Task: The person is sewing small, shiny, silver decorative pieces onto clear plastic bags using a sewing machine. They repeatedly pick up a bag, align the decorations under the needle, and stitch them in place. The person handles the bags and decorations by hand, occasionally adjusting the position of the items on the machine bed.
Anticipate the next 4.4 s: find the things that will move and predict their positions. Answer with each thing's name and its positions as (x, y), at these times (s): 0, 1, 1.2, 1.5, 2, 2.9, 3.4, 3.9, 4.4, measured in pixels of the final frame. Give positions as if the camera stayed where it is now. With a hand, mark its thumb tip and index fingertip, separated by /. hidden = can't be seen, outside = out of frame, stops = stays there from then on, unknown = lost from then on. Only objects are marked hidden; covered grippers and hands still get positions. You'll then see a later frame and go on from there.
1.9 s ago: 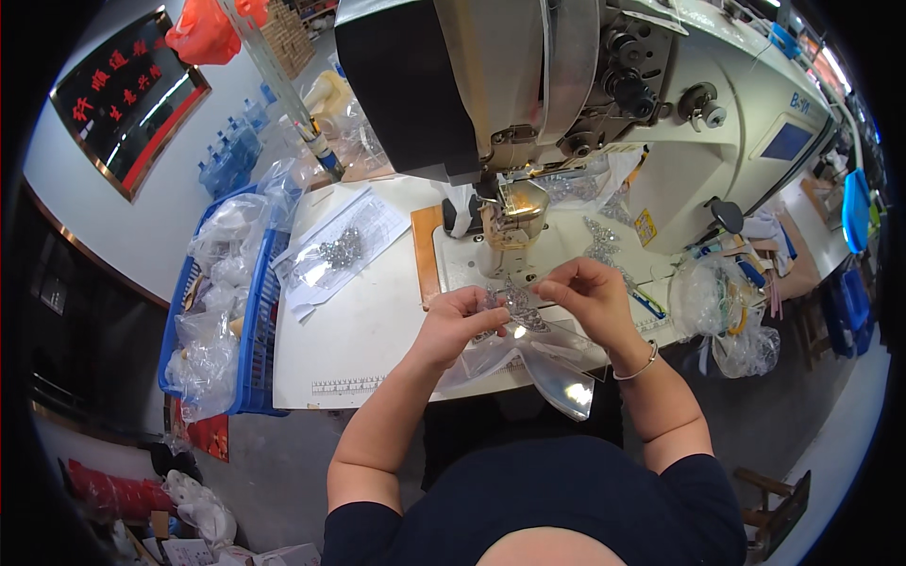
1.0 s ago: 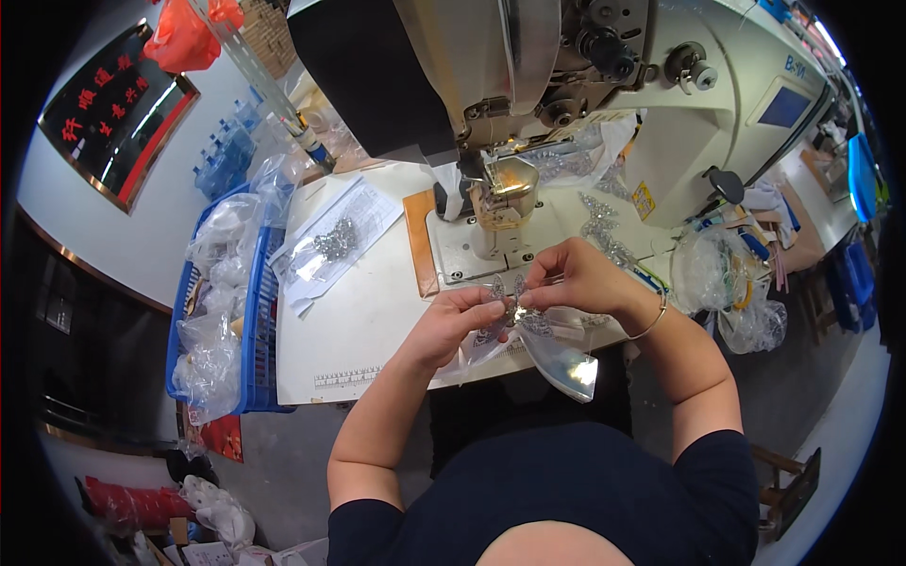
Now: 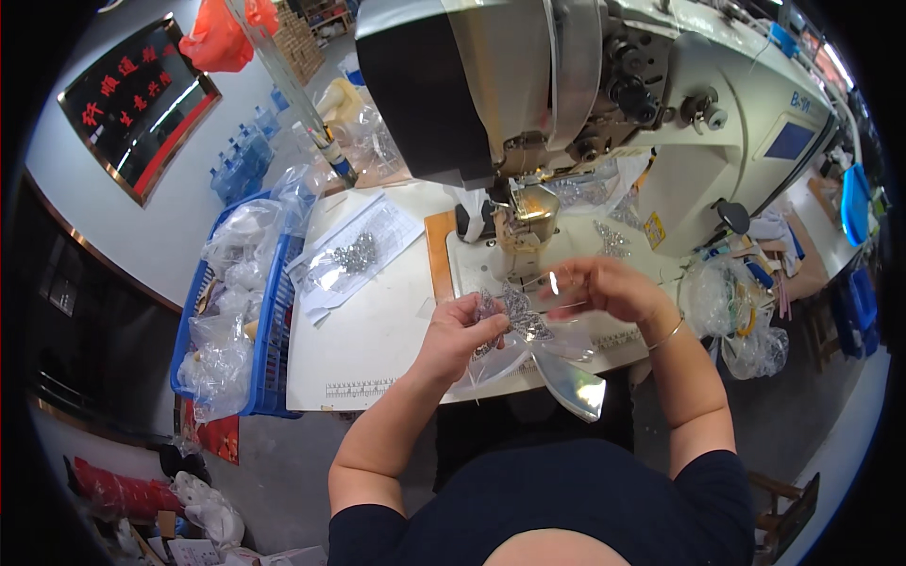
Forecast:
clear plastic piece with silver rhinestone ornament: (512, 314) (518, 339) (531, 357) (526, 351) (519, 324) (513, 312) (516, 323) stops
left hand: (504, 319)/(503, 313) (492, 347)/(501, 354) (502, 379)/(517, 376) (500, 368)/(514, 367) (442, 363)/(495, 309) (508, 324)/(500, 308) (511, 335)/(503, 316) (476, 344)/(515, 319) (508, 343)/(517, 320)
right hand: (583, 287)/(551, 279) (591, 324)/(561, 320) (562, 361)/(528, 341) (540, 349)/(533, 340) (552, 315)/(549, 304) (569, 304)/(592, 273) (535, 333)/(542, 319) (542, 332)/(548, 321) (543, 332)/(544, 320)

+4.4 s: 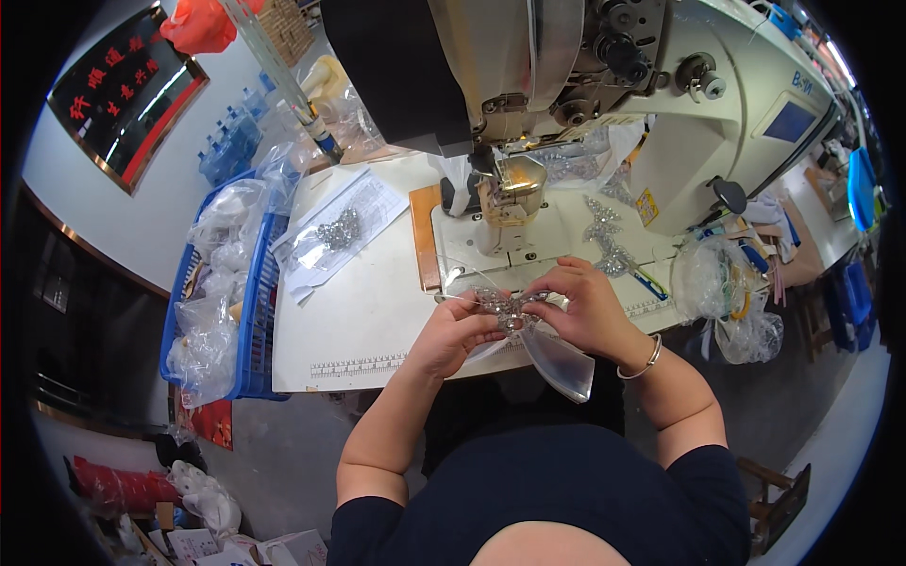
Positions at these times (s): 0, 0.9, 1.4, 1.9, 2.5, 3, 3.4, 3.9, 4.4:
clear plastic piece with silver rhinestone ornament: (505, 306) (504, 309) (505, 301) (496, 299) (514, 326) (518, 330) (496, 279) (498, 294) (495, 255)
left hand: (496, 319)/(505, 295) (496, 320)/(488, 291) (503, 313)/(493, 289) (484, 302)/(482, 279) (497, 326)/(505, 304) (498, 326)/(509, 304) (505, 335)/(492, 251) (468, 318)/(468, 246) (496, 271)/(495, 234)
right hand: (532, 308)/(534, 295) (567, 280)/(552, 274) (525, 305)/(523, 298) (565, 321)/(615, 245) (549, 327)/(535, 321) (555, 323)/(549, 317) (521, 289)/(534, 286) (522, 299)/(536, 295) (519, 269)/(536, 260)

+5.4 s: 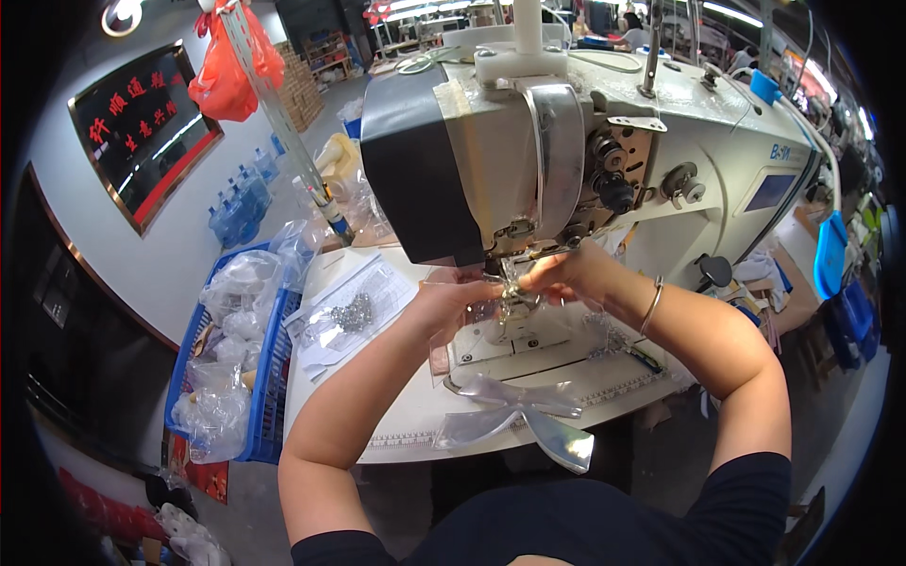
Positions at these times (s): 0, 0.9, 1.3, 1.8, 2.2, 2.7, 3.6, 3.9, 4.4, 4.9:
clear plastic piece with silver rhinestone ornament: (510, 290) (505, 288) (503, 287) (504, 287) (504, 284) (511, 371) (476, 361) (478, 362) (466, 380) (476, 386)
left hand: (499, 286)/(497, 275) (492, 279)/(491, 263) (482, 282)/(484, 268) (486, 280)/(487, 272) (485, 281)/(487, 268) (498, 390)/(498, 353) (477, 370)/(474, 367) (481, 376)/(462, 351) (465, 394)/(460, 368) (472, 398)/(462, 367)
right hand: (524, 283)/(533, 282) (517, 272)/(518, 258) (518, 275)/(519, 262) (518, 272)/(522, 263) (517, 273)/(517, 261) (536, 383)/(542, 374) (540, 386)/(528, 346) (513, 389)/(502, 373) (533, 382)/(568, 325) (525, 366)/(525, 338)

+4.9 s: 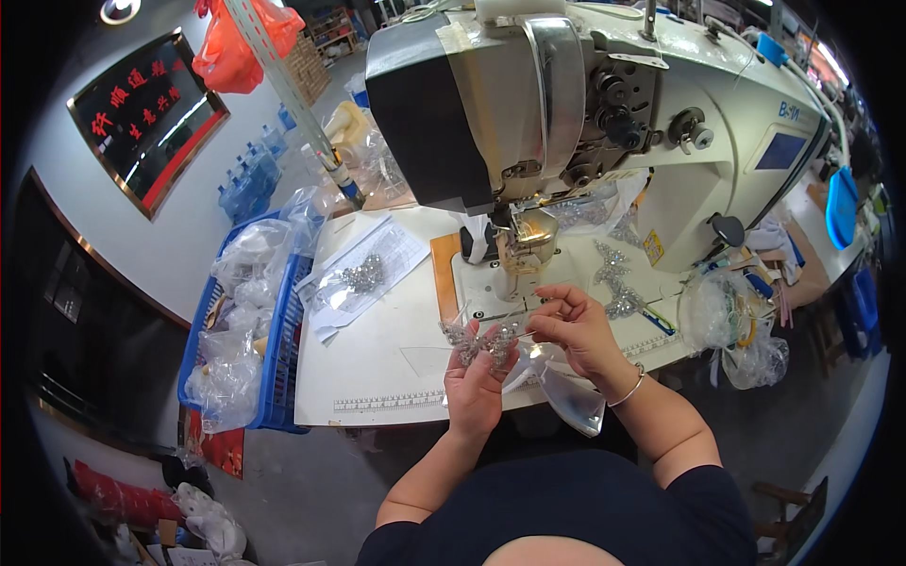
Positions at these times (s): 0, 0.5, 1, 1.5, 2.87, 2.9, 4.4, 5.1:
left hand: (485, 354)/(475, 322) (489, 352)/(474, 323) (470, 342)/(494, 315) (493, 347)/(490, 320) (484, 346)/(486, 329) stops
right hand: (538, 320)/(538, 292) (536, 316)/(534, 288) (487, 325)/(492, 316) (485, 328)/(493, 313) (498, 332)/(499, 312) (490, 332)/(491, 314) (487, 343)/(491, 330) (487, 333)/(492, 327)

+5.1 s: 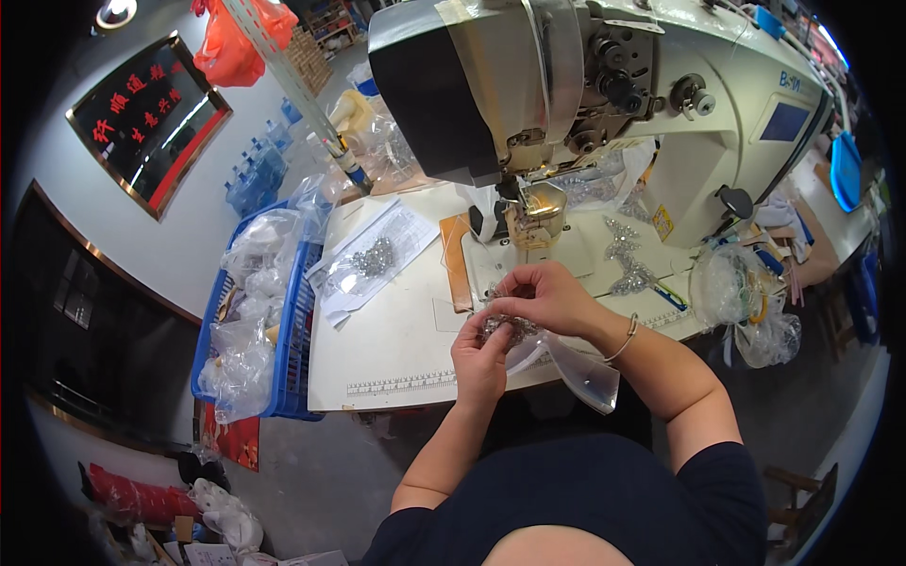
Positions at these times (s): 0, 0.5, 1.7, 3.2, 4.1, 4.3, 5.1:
clear plastic piece with silver rhinestone ornament: (507, 324) (505, 340) (494, 328) (480, 324) (519, 336) (516, 331) (504, 345)
left hand: (500, 328)/(493, 308) (509, 358)/(506, 361) (468, 345)/(426, 309) (478, 333)/(473, 313) (516, 362)/(521, 364) (470, 336)/(450, 311) (503, 354)/(501, 330)
right hand: (497, 309)/(502, 303) (524, 337)/(521, 331) (522, 335)/(521, 332) (520, 316)/(525, 297) (523, 340)/(507, 331) (527, 317)/(513, 312) (492, 346)/(489, 340)

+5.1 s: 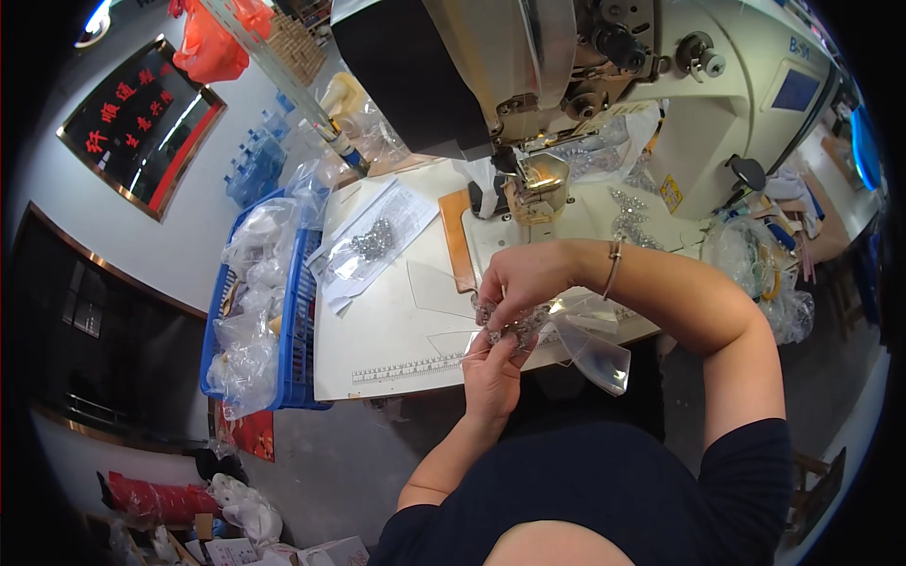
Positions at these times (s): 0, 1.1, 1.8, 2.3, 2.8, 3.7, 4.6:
clear plastic piece with silver rhinestone ornament: (510, 325) (516, 291) (523, 297) (528, 300) (516, 300) (496, 317) (502, 307)
left hand: (509, 335)/(506, 310) (513, 303)/(503, 282) (527, 307)/(518, 285) (497, 299)/(526, 279) (522, 309)/(517, 288) (486, 324)/(479, 301) (500, 313)/(495, 294)
right hand: (496, 327)/(494, 322) (551, 288)/(540, 281) (519, 294)/(516, 275) (523, 282)/(527, 270) (517, 298)/(522, 279) (565, 256)/(540, 254) (545, 277)/(547, 233)

